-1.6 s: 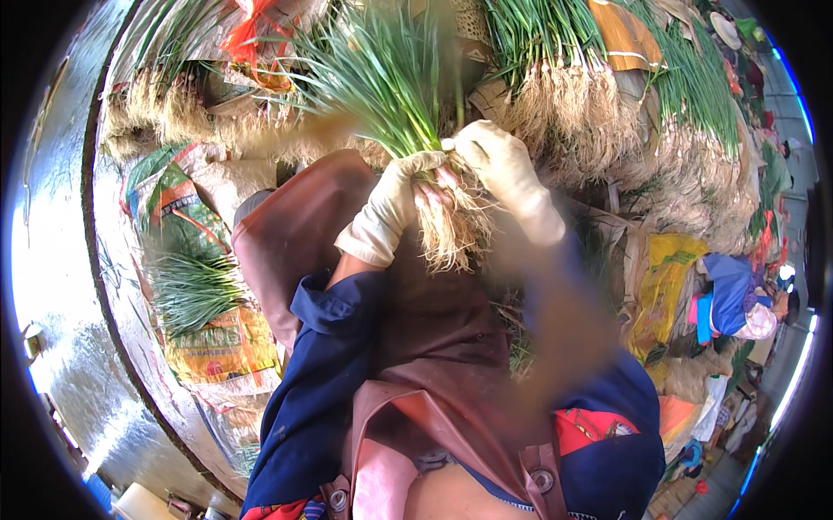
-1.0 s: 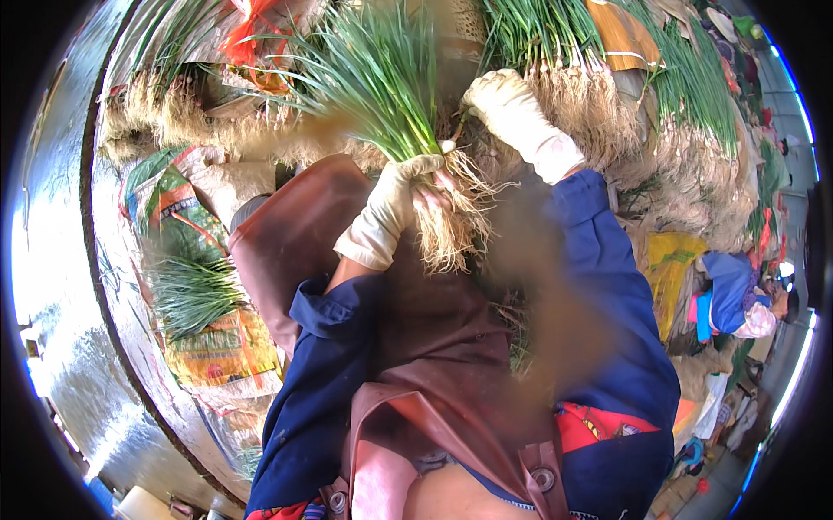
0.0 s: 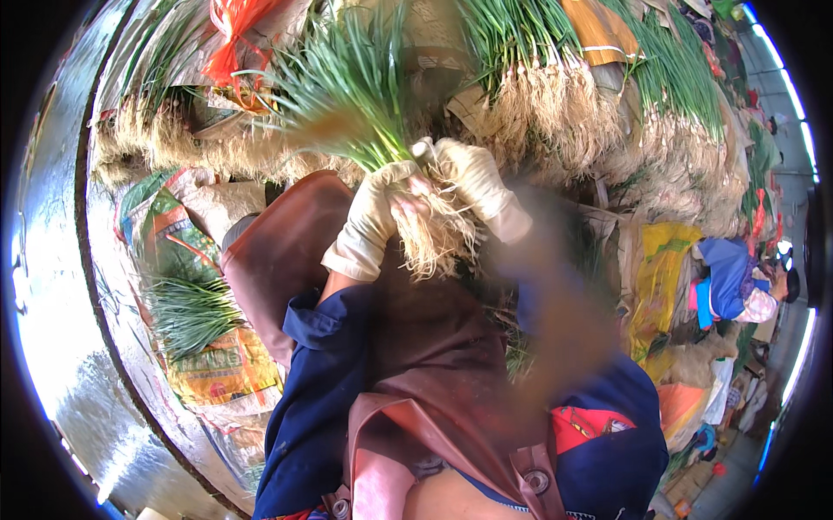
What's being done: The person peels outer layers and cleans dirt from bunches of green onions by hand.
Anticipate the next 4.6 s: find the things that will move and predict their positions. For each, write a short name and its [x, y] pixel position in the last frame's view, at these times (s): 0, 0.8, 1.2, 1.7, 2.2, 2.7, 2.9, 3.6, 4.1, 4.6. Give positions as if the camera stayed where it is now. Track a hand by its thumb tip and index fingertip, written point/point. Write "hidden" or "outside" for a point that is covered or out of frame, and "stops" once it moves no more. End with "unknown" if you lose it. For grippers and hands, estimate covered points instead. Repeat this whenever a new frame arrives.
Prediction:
large bunch of green onions: [385, 143] [378, 143] [399, 148] [396, 149] [378, 146] [388, 151] [396, 147] [375, 148] [392, 141] [413, 141]
left hand: [405, 165]/[421, 151] [401, 164]/[415, 141] [417, 172]/[434, 168] [416, 172]/[429, 164] [405, 166]/[422, 154] [408, 172]/[422, 176] [416, 172]/[431, 167] [390, 177]/[410, 160] [416, 157]/[433, 151] [431, 159]/[446, 157]
right hand: [432, 152]/[433, 152] [482, 103]/[507, 104] [440, 140]/[436, 142] [459, 103]/[459, 110] [505, 150]/[487, 148] [429, 135]/[423, 138] [422, 138]/[428, 134] [513, 166]/[521, 170] [475, 149]/[480, 141] [471, 110]/[495, 121]

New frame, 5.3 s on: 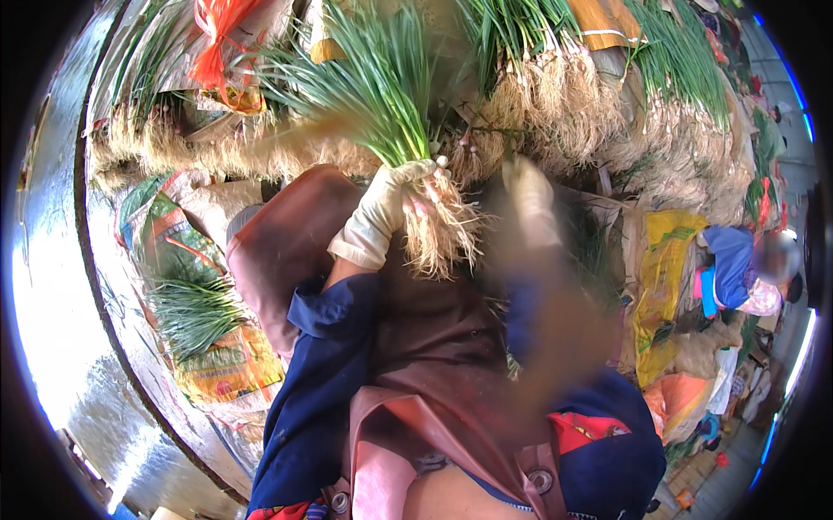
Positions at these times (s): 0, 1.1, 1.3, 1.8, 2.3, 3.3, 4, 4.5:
left hand: [424, 168]/[436, 157] [420, 174]/[432, 168] [417, 173]/[428, 162] [413, 167]/[425, 141] [415, 163]/[429, 146] [409, 155]/[418, 137] [416, 165]/[428, 147] [422, 168]/[433, 170]
right hand: [504, 166]/[504, 160] [429, 115]/[427, 123] [454, 119]/[464, 120] [505, 55]/[514, 59] [442, 113]/[438, 121] [441, 106]/[426, 111] [478, 115]/[468, 117] [437, 145]/[431, 133]

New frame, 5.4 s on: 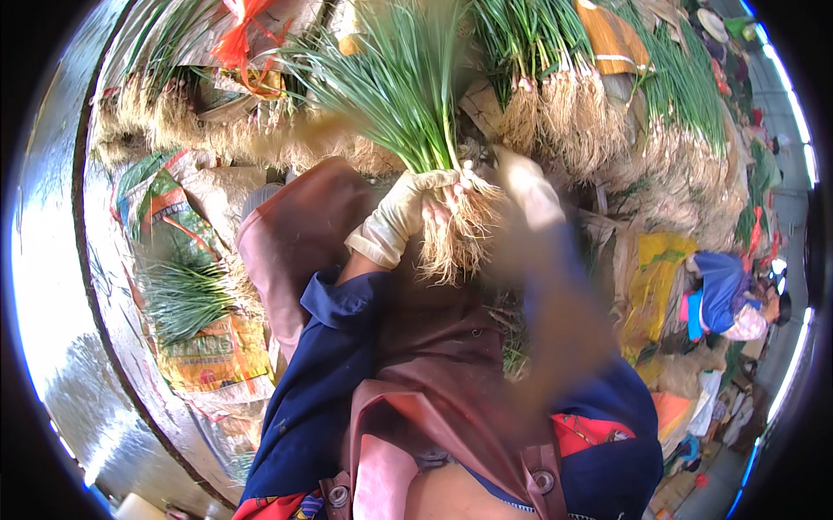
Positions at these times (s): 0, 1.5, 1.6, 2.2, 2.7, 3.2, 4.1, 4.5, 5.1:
large bunch of green onions: [427, 147] [464, 143] [467, 147] [473, 146] [494, 156] [503, 158] [341, 268] [333, 275] [332, 264]
left hand: [452, 175]/[464, 171] [490, 159]/[510, 149] [497, 165]/[516, 152] [521, 186]/[528, 171] [508, 235]/[503, 231] [436, 181]/[442, 155] [253, 269]/[271, 239] [254, 275]/[265, 242] [262, 269]/[268, 236]
right hand: [491, 157]/[495, 148] [586, 218]/[589, 188] [572, 211]/[570, 177] [547, 224]/[530, 225] [523, 181]/[575, 127] [622, 191]/[618, 186] [577, 179]/[555, 164] [467, 269]/[469, 253] [523, 184]/[507, 179]

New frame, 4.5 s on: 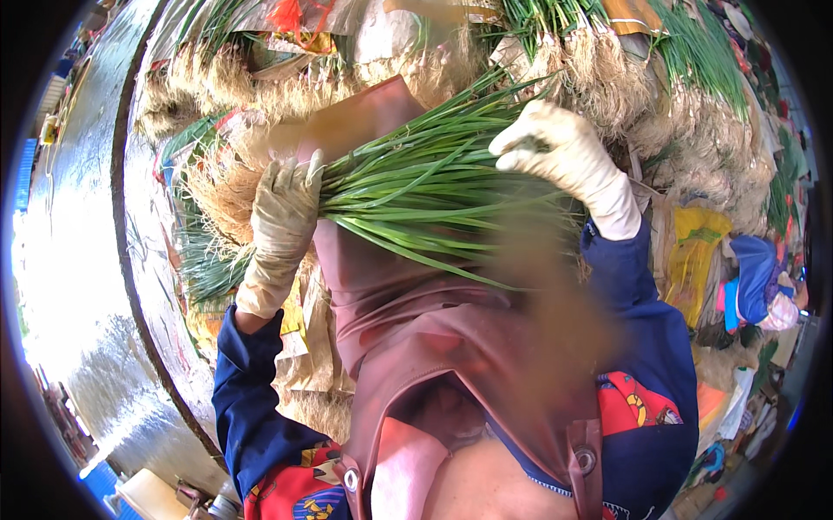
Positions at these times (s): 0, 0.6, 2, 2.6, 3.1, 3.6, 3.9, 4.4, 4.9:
right hand: [506, 162]/[506, 148] [545, 76]/[532, 78] [487, 142]/[480, 78] [549, 36]/[534, 50] [455, 99]/[467, 96] [631, 191]/[643, 176] [533, 115]/[536, 105] [551, 120]/[550, 107] [572, 104]/[550, 103]

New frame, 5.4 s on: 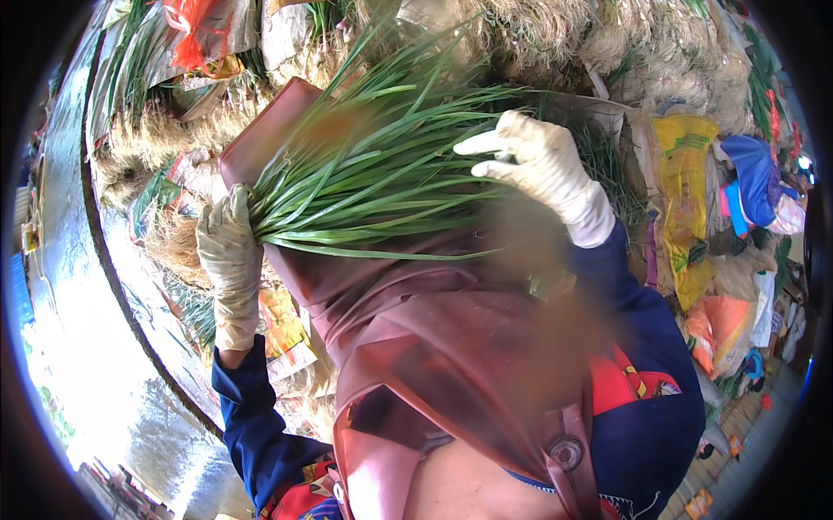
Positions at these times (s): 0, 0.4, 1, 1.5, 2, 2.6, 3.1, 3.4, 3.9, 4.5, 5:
large bunch of green onions: [319, 198] [313, 193] [307, 181] [300, 190] [303, 188] [282, 182] [282, 184] [281, 188] [283, 185] [260, 199] [181, 268]
left hand: [246, 218]/[239, 183] [245, 225]/[238, 188] [247, 231]/[246, 219] [248, 234]/[246, 216] [249, 232]/[247, 220] [255, 245]/[241, 238] [254, 245]/[249, 237] [254, 242]/[252, 235] [254, 245]/[250, 237] [263, 242]/[254, 234] [236, 258]/[239, 234]
right hand: [485, 170]/[474, 146] [447, 151]/[447, 138] outside/[510, 3] [451, 119]/[440, 101] [428, 153]/[418, 135] [547, 89]/[546, 64] [427, 22]/outside [416, 56]/[412, 33] outside [406, 109]/[395, 95] outside

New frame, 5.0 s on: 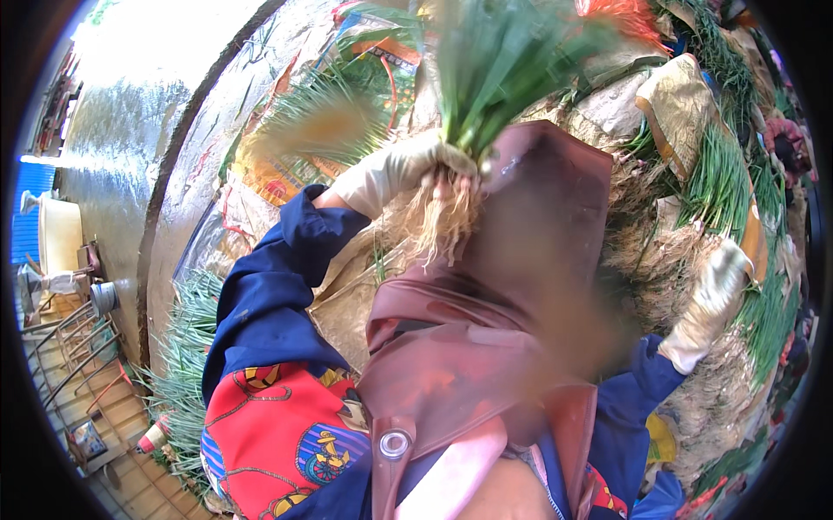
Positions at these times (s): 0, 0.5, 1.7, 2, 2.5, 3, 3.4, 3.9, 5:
large bunch of green onions: [469, 123] [349, 90] [337, 134] [350, 124] stops
small clump of green onions: hidden hidden hidden hidden hidden hidden hidden [688, 215] [677, 186]
left hand: [470, 172]/[485, 164] [343, 97]/[355, 79] [371, 163]/[362, 160] [362, 168]/[348, 159] [432, 109]/[430, 86] [447, 112]/[446, 83] [637, 165]/[657, 148] [666, 201]/[661, 196] [662, 191]/[656, 175]
right hand: [737, 255]/[725, 240] [428, 161]/[420, 172] [670, 319]/[655, 311] [602, 344]/[595, 347] [576, 345]/[577, 345] [541, 346]/[541, 347] [638, 293]/[642, 290] [698, 224]/[716, 238] [671, 192]/[677, 200]

